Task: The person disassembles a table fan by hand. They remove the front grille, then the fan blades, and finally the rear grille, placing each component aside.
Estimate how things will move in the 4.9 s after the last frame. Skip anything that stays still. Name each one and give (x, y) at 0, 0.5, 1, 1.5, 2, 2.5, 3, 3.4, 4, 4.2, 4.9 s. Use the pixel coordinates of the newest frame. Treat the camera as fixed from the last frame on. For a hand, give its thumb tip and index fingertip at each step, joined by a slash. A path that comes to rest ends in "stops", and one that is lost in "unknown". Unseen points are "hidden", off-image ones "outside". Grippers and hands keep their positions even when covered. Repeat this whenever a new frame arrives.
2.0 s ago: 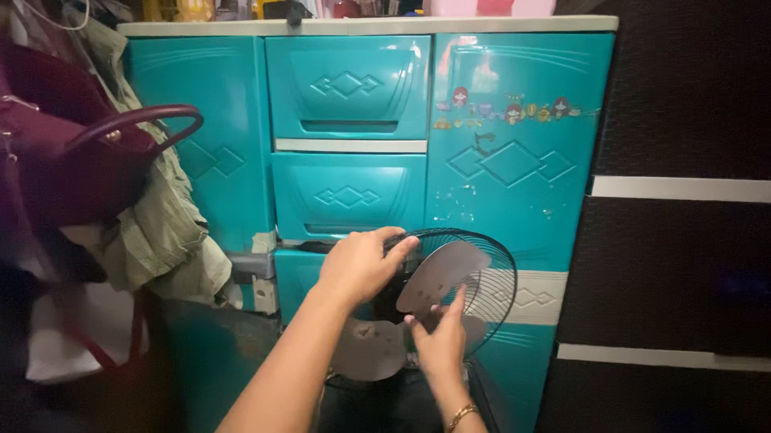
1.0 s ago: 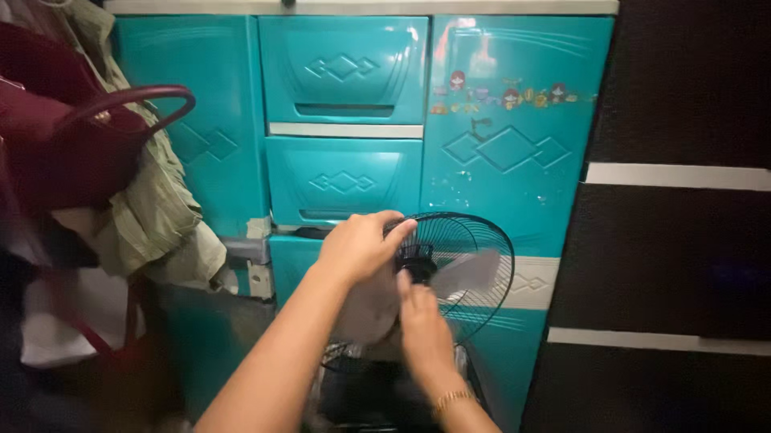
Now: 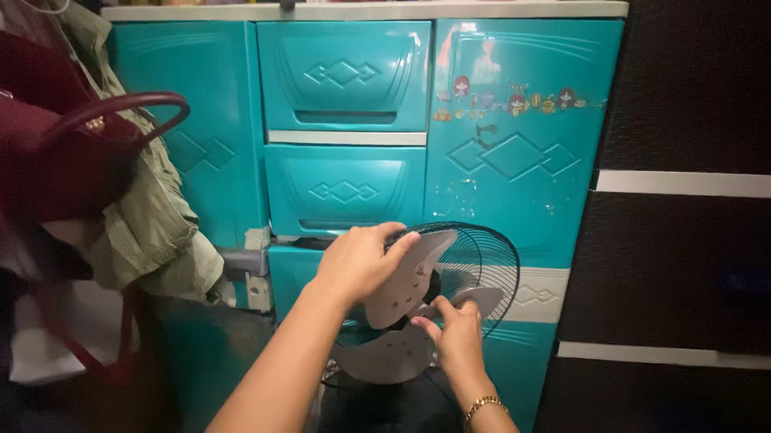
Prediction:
silver three-blade fan propeller: (422, 316) (423, 324) (407, 311) (410, 390) (425, 402) (409, 323) (410, 316) (411, 317) (414, 307) stops
black table fan with rear wire grille: (417, 289) (427, 291) (416, 292) (411, 322) (421, 333) (424, 305) (417, 285) (414, 283) (414, 281) (416, 285) (416, 278)
left hand: (415, 232)/(402, 227) (410, 236)/(397, 193) (416, 318)/(421, 293) (392, 383)/(392, 367) (408, 402)/(394, 385) (412, 338)/(395, 320) (411, 322)/(415, 323) (420, 336)/(410, 335) (434, 312)/(399, 290) (434, 315)/(407, 297) (423, 320)/(414, 269)
right hand: (413, 321)/(433, 304) (442, 351)/(459, 309) (464, 333)/(473, 313) (463, 397)/(463, 384) (465, 431)/(460, 409) (468, 254)/(455, 230) (478, 243)/(455, 215) (463, 236)/(454, 215) (427, 223)/(445, 215) (397, 217)/(404, 211) (419, 200)/(423, 168)

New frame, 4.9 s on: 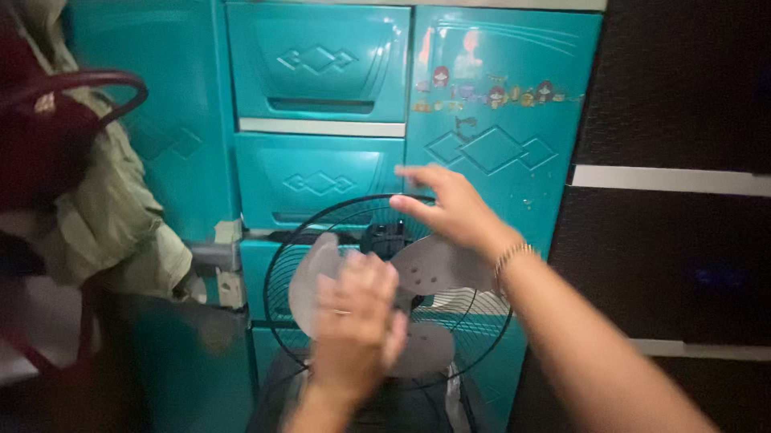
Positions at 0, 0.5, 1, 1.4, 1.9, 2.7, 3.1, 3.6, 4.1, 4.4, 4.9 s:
left hand: (399, 318)/(389, 265) (356, 201)/(355, 206) (358, 198)/(344, 220) (358, 191)/(340, 219) (360, 195)/(347, 210) (360, 196)/(346, 209) (353, 256)/(340, 244) (396, 307)/(392, 290) (392, 306)/(385, 289) (389, 290)/(379, 296) (381, 292)/(384, 296)
right hand: (393, 194)/(397, 163) (406, 319)/(417, 315) (397, 322)/(386, 327) (395, 318)/(379, 312) (407, 315)/(424, 302) (392, 315)/(380, 312) (419, 318)/(424, 291) (418, 317)/(412, 301) (414, 314)/(405, 307) (416, 302)/(425, 315) (435, 279)/(437, 285)

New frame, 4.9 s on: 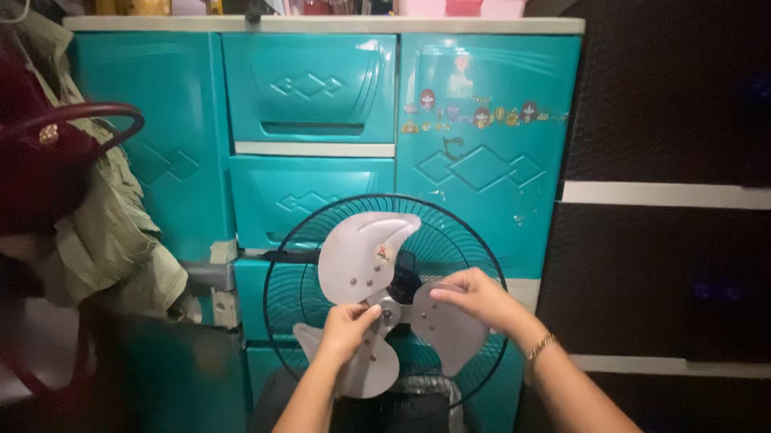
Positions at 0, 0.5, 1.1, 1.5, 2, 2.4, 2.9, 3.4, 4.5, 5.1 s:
left hand: (379, 309)/(382, 312) (387, 317)/(380, 310) (388, 313)/(369, 317) (386, 313)/(339, 305) (382, 323)/(384, 312) (386, 316)/(383, 305) (388, 322)/(385, 312) (375, 330)/(359, 303) (351, 356)/(340, 309) (369, 377)/(362, 321)
right hand: (431, 296)/(434, 302) (430, 289)/(435, 299) (445, 301)/(428, 261) (448, 308)/(435, 272) (438, 335)/(431, 280) (432, 364)/(443, 306) (439, 358)/(443, 314) (465, 307)/(465, 288) (447, 351)/(480, 327) (407, 357)/(435, 293)

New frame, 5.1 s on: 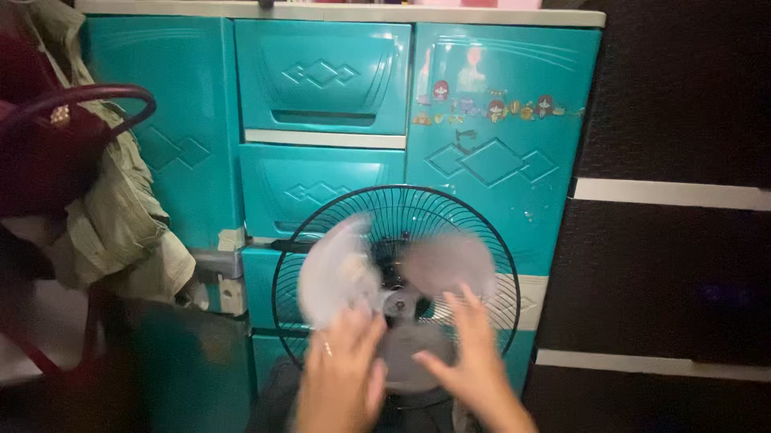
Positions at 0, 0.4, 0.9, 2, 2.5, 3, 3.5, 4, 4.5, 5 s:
silver three-blade fan propeller: (400, 304) (401, 305) (399, 310) (472, 311) (457, 280) (426, 305) (508, 365) (665, 405) outside outside
left hand: (376, 372)/(371, 314) (380, 337)/(367, 297) (385, 209)/(380, 185) (403, 283)/(395, 290) (344, 294)/(352, 288) (335, 359)/(342, 351) (408, 409)/(425, 412) outside outside outside/(453, 412)
right hand: (416, 353)/(447, 289) (405, 338)/(423, 300) (393, 315)/(409, 296) (476, 321)/(489, 312) (533, 293)/(593, 226) (540, 379)/(533, 354) outside/(605, 415) outside outside outside

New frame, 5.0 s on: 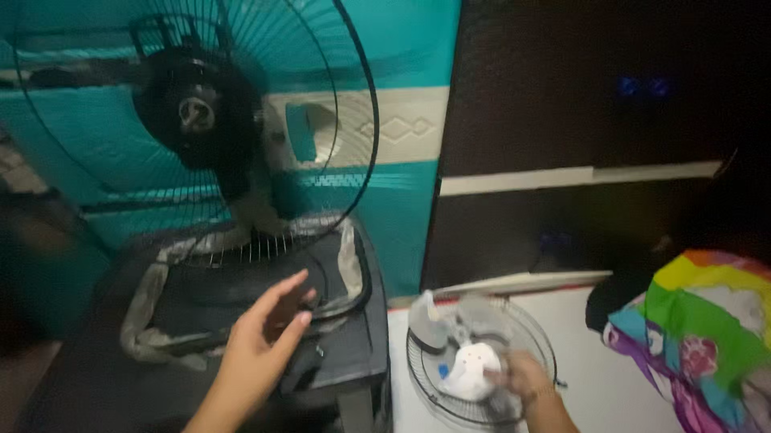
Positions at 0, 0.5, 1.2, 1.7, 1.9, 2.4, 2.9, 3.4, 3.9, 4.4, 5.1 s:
silver three-blade fan propeller: (460, 339) (437, 364) hidden hidden hidden hidden hidden hidden hidden hidden hidden
black table fan with rear wire grille: (199, 111) (199, 111) (199, 111) (199, 111) (199, 111) (197, 105) (205, 95) (224, 93) (231, 101) (242, 100) (226, 110)
black plastic grille lock nut: (196, 114) (196, 114) (196, 114) (196, 114) (182, 125) (195, 112) (219, 105) (251, 99) (210, 108) (204, 107) (187, 118)
left hand: (308, 316)/(304, 275) (320, 310)/(309, 253) (109, 289)/(71, 231) outside (50, 244)/outside (85, 236)/outside (78, 233)/outside (79, 234)/outside (84, 234)/outside (87, 234)/outside (56, 201)/outside
right hand: (487, 350)/(492, 346) (428, 293)/(465, 237) (211, 273)/(237, 196) (146, 194)/(160, 106) (160, 148)/(156, 86) (186, 140)/(147, 86) (247, 152)/(174, 108) (254, 139)/(214, 91) (195, 147)/(167, 84) (201, 142)/(151, 86) (174, 157)/(165, 61)

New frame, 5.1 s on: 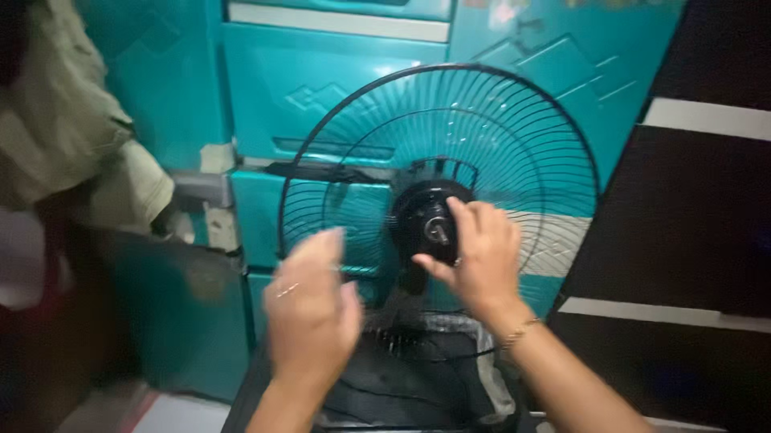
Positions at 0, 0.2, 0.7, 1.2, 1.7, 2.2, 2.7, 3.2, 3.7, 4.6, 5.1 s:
black plastic grille lock nut: (437, 231) (441, 232) (439, 218) (437, 215) (443, 207) (449, 193) (434, 190) (432, 192) (438, 188) (441, 190) (435, 206)
left hand: (353, 284)/(335, 227) (417, 241)/(428, 199) (423, 239)/(419, 204) (420, 247)/(418, 204) (410, 239)/(417, 215) (436, 245)/(422, 204) (434, 227)/(416, 208) (415, 244)/(413, 216) (420, 246)/(416, 214) (419, 249)/(409, 218) (413, 234)/(409, 209)
right hand: (419, 258)/(453, 196) (428, 250)/(454, 200) (432, 246)/(451, 205) (444, 254)/(451, 204) (444, 249)/(454, 210) (421, 248)/(451, 205) (430, 234)/(448, 200) (424, 245)/(443, 204) (426, 246)/(444, 200) (449, 238)/(449, 207) (418, 245)/(447, 203)

